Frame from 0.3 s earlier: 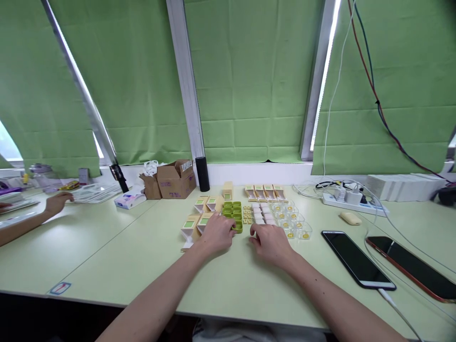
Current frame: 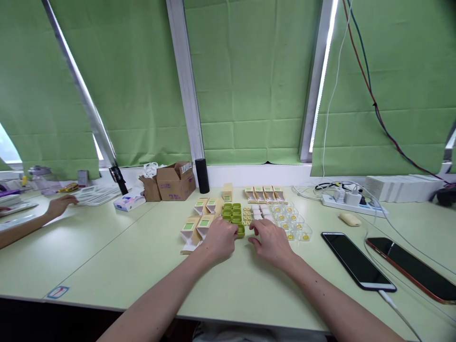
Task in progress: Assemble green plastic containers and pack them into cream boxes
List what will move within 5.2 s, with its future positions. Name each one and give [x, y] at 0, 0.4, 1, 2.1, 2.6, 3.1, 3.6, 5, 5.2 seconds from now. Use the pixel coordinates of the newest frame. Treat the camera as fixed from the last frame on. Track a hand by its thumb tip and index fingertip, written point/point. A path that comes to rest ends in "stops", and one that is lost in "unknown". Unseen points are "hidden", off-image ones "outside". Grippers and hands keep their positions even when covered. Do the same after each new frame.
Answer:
green plastic container: [240, 231] [251, 226] [251, 223] [248, 218] [250, 219] [243, 218] [236, 214] [242, 218] [244, 220]
left hand: [233, 235]/[233, 242] [243, 234]/[248, 234] [243, 227]/[250, 218] [241, 219]/[244, 226] [244, 226]/[243, 218] [242, 225]/[242, 211] [240, 223]/[234, 209] [242, 227]/[239, 212] [244, 228]/[241, 213]
right hand: [254, 238]/[252, 231] [253, 235]/[250, 220] [252, 230]/[251, 213] [249, 226]/[250, 214] [250, 222]/[250, 214] [255, 220]/[251, 217] [258, 235]/[249, 231] [257, 215]/[255, 217] [260, 211]/[261, 221]

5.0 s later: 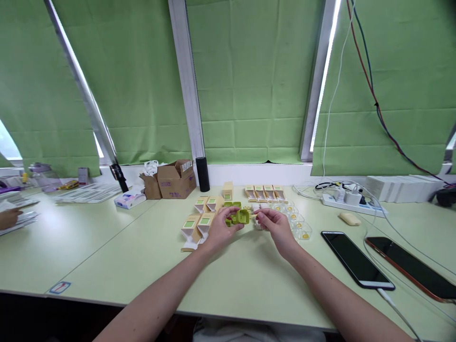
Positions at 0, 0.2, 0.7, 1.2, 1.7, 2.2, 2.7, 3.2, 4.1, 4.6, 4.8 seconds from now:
small yellow plastic insert: [254, 213] [258, 214] [255, 214] [251, 220] [249, 220] [248, 219] [247, 219] [244, 219] stops
left hand: [242, 225]/[239, 210] [244, 226]/[241, 212] [246, 227]/[242, 212] [247, 230]/[246, 214] [250, 232]/[248, 215] [251, 234]/[249, 217] [245, 227]/[245, 212] [246, 224]/[245, 211] [248, 220]/[245, 224] stops
right hand: [257, 213]/[255, 216] [261, 210]/[262, 219] [256, 217]/[257, 214] [256, 221]/[250, 220] [255, 221]/[252, 223] [253, 223]/[251, 227] [258, 226]/[251, 216] stops

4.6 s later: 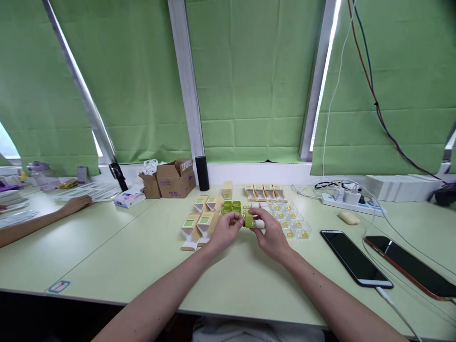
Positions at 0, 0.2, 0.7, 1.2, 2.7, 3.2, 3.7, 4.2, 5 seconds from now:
left hand: [247, 219]/[244, 223] [248, 219]/[243, 223] [247, 219]/[242, 223] [246, 218]/[241, 221] [245, 225]/[247, 211] [245, 225]/[247, 211] [245, 224]/[246, 210] [245, 225]/[245, 207] [246, 226]/[246, 211]
right hand: [255, 226]/[249, 213] [255, 226]/[249, 213] [256, 226]/[249, 213] [255, 226]/[250, 213] [254, 225]/[245, 220] [254, 225]/[244, 220] [254, 224]/[245, 221] [254, 217]/[253, 215] [260, 208]/[259, 218]

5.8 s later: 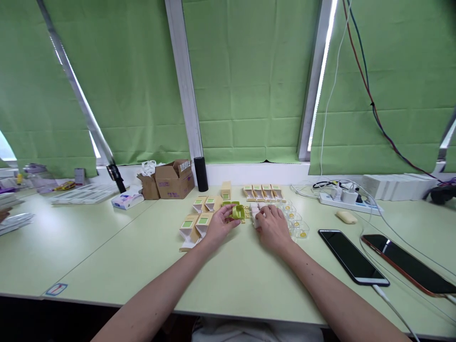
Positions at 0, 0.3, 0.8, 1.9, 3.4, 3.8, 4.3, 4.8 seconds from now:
green plastic container: [237, 212] [237, 211] [236, 210] [239, 214] [245, 221] [246, 216] [245, 215] [244, 219]
white plastic cap: [256, 223] [256, 221] [257, 211] [256, 217] [251, 221] [253, 217] [250, 218] [248, 222]
left hand: [243, 221]/[237, 207] [242, 220]/[236, 206] [240, 219]/[234, 205] [243, 224]/[238, 208] [247, 231]/[242, 216] [245, 223]/[245, 207] [245, 224]/[245, 205] [247, 221]/[250, 211]
right hand: [261, 227]/[258, 221] [261, 224]/[257, 219] [261, 209]/[259, 212] [253, 219]/[254, 212] [249, 219]/[246, 214] [250, 215]/[250, 212] [248, 219]/[252, 217] [247, 227]/[243, 217]

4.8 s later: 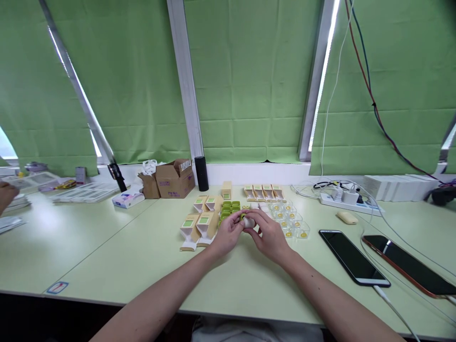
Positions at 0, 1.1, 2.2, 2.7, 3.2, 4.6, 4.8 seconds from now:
white plastic cap: [249, 222] [244, 220] [244, 220] [244, 220] [244, 220] [251, 215] [257, 217]
left hand: [247, 220]/[250, 211] [248, 218]/[247, 209] [251, 222]/[250, 210] [251, 222]/[250, 210] [252, 222]/[250, 210] [249, 221]/[246, 208] [240, 213]/[239, 204]
right hand: [247, 227]/[244, 217] [249, 224]/[240, 213] [250, 224]/[242, 216] [251, 224]/[242, 216] [252, 224]/[243, 220] [251, 221]/[251, 211] [253, 212]/[257, 208]

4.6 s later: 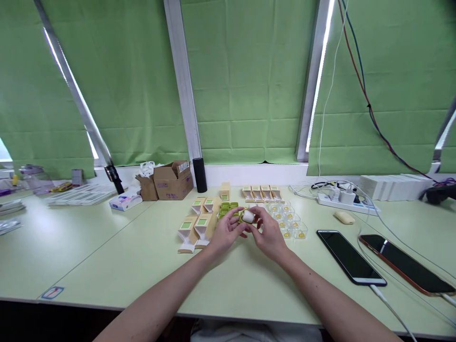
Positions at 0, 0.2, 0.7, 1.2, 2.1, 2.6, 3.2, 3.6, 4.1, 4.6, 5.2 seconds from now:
green plastic container: [242, 216] [247, 213] [254, 211] [239, 204] [234, 203] [231, 200] [233, 202] [235, 204] [239, 207] [241, 210] [243, 213]
white plastic cap: [249, 217] [254, 218] [249, 212] [244, 207] [239, 206] [236, 203] [237, 205] [239, 207] [243, 212] [246, 216] [249, 217]
clear plastic cover with yellow print: [286, 234] [286, 234] [286, 234] [286, 234] [248, 233] [245, 224] [251, 217] [247, 220] [245, 218] [247, 218] [250, 219]
left hand: [246, 222]/[244, 210] [238, 215]/[237, 206] [252, 219]/[259, 204] [241, 205]/[242, 211] [236, 204]/[238, 209] [232, 202]/[234, 206] [233, 202]/[236, 208] [236, 205]/[237, 209] [242, 208]/[242, 210] [245, 212]/[244, 207] [247, 216]/[245, 208]
right hand: [248, 223]/[249, 212] [251, 214]/[254, 209] [266, 202]/[259, 213] [278, 198]/[275, 204] [258, 241]/[254, 241] [246, 235]/[243, 221] [257, 214]/[251, 208] [247, 224]/[250, 209] [248, 220]/[249, 211] [247, 220]/[250, 211] [245, 223]/[248, 212]

